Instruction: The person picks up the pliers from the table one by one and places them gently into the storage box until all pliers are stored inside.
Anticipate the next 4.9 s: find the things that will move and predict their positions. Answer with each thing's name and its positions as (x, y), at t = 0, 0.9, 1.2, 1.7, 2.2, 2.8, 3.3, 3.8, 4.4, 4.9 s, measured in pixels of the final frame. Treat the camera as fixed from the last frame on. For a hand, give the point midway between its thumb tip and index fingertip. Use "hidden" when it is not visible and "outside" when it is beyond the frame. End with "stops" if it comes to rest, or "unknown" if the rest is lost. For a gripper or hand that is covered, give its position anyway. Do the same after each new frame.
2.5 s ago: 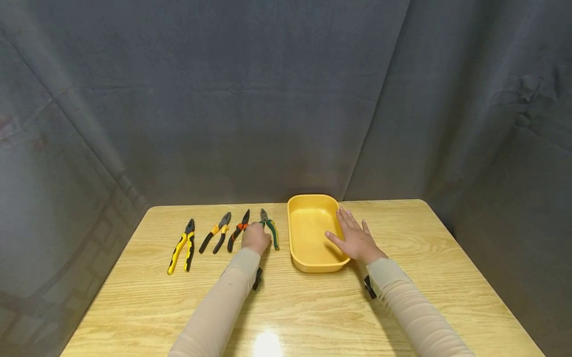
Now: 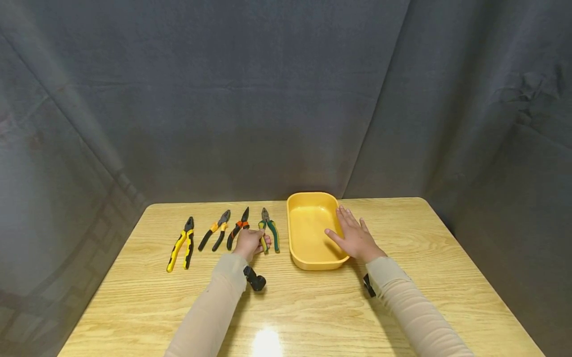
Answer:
green and yellow handled pliers: (267, 225) (269, 221) (269, 220) (270, 217) (271, 214) (282, 213) (289, 214) (296, 215) (304, 218) (310, 217)
left hand: (268, 234) (269, 229) (269, 229) (270, 225) (272, 223) (281, 221) (289, 223) (296, 226) (305, 228) (310, 227)

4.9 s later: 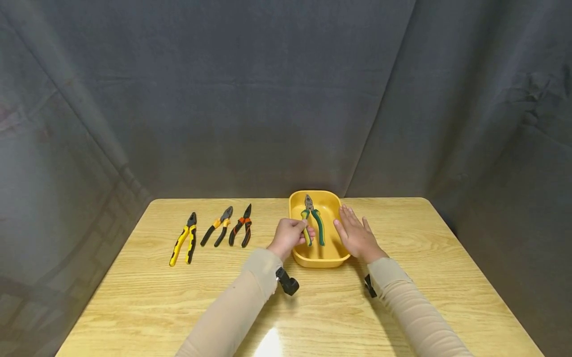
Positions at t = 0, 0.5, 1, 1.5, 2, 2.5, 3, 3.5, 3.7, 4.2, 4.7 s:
green and yellow handled pliers: (312, 215) (315, 216) (320, 219) (324, 224) (325, 227) (329, 230) (328, 232) stops
left hand: (312, 225) (316, 225) (321, 227) (325, 230) (326, 232) (330, 235) (330, 239) (331, 242) stops

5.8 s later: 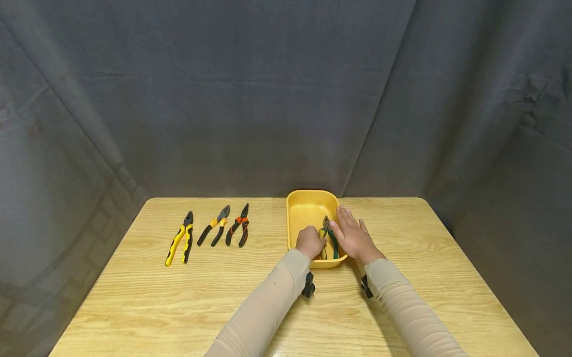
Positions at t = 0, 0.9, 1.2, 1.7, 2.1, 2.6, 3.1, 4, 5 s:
left hand: (328, 244) (325, 240) (325, 240) (325, 240) (325, 240) (325, 234) (327, 226) (323, 220) (296, 208)

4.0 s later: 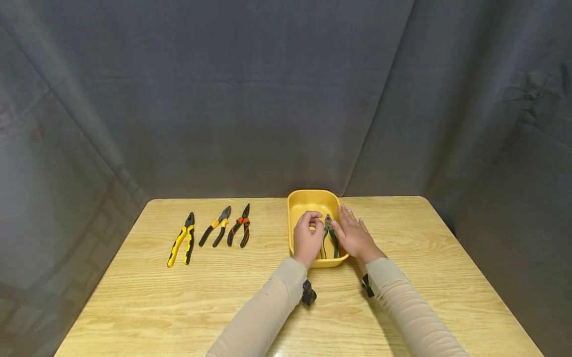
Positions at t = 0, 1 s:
left hand: (325, 220) (297, 208)

